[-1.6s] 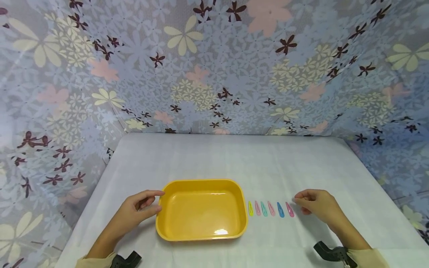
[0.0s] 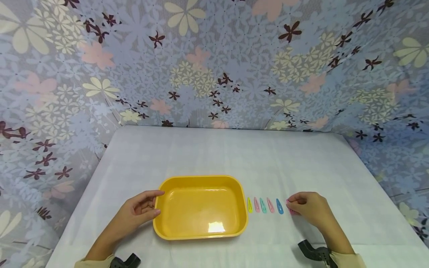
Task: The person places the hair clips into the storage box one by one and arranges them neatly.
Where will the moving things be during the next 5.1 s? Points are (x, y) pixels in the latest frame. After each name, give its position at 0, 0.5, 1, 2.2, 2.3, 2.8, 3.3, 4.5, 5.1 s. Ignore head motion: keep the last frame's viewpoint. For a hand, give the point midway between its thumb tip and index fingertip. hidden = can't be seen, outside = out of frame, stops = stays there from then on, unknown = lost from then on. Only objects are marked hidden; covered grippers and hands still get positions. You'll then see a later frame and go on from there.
bright pink hair clip: (291, 208) (291, 208) (291, 207) (286, 195) (283, 196) (273, 200) (261, 198) (227, 200) (209, 201)
right hand: (292, 203) (291, 203) (291, 200) (288, 186) (285, 188) (275, 191) (263, 189) (229, 191) (211, 193)

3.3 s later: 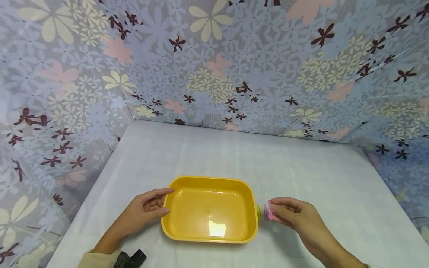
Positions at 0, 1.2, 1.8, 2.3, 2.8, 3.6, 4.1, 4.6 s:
bright pink hair clip: (271, 211) (234, 209) (215, 208) (200, 208) (192, 208) (179, 210) stops
right hand: (275, 202) (238, 201) (220, 201) (205, 200) (195, 200) (184, 203) (183, 205) (183, 207)

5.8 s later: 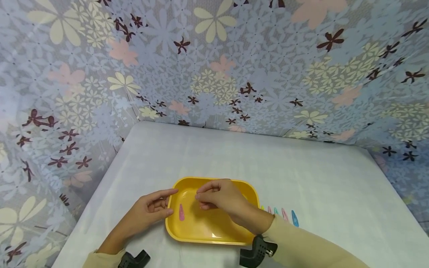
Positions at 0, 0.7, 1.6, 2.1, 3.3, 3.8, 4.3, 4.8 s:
right hand: (202, 195) (256, 189) (314, 202) (309, 207) (301, 214) stops

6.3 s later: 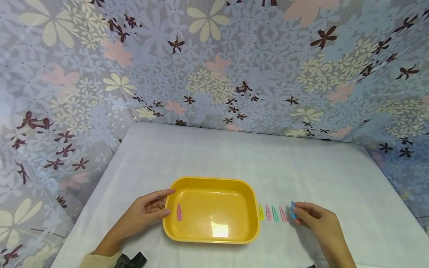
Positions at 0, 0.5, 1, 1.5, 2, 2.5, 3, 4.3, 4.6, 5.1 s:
blue hair clip: (293, 211) (288, 206) (280, 203) (263, 205) (247, 204) (218, 200) (205, 200) (184, 213) stops
right hand: (296, 205) (292, 199) (283, 196) (267, 199) (250, 197) (224, 195) (211, 195) (188, 207) stops

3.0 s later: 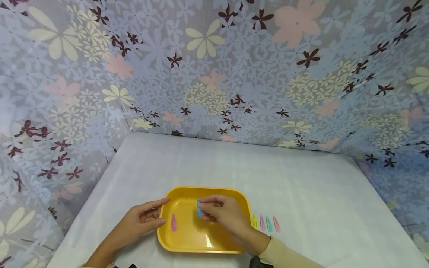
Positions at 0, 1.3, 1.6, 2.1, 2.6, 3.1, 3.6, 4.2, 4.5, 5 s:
blue hair clip: (200, 208) (178, 221) (180, 216) (181, 219) stops
right hand: (205, 203) (183, 216) (184, 212) (185, 215) (184, 217) (184, 218) (185, 218) (196, 206) (223, 195) (272, 194)

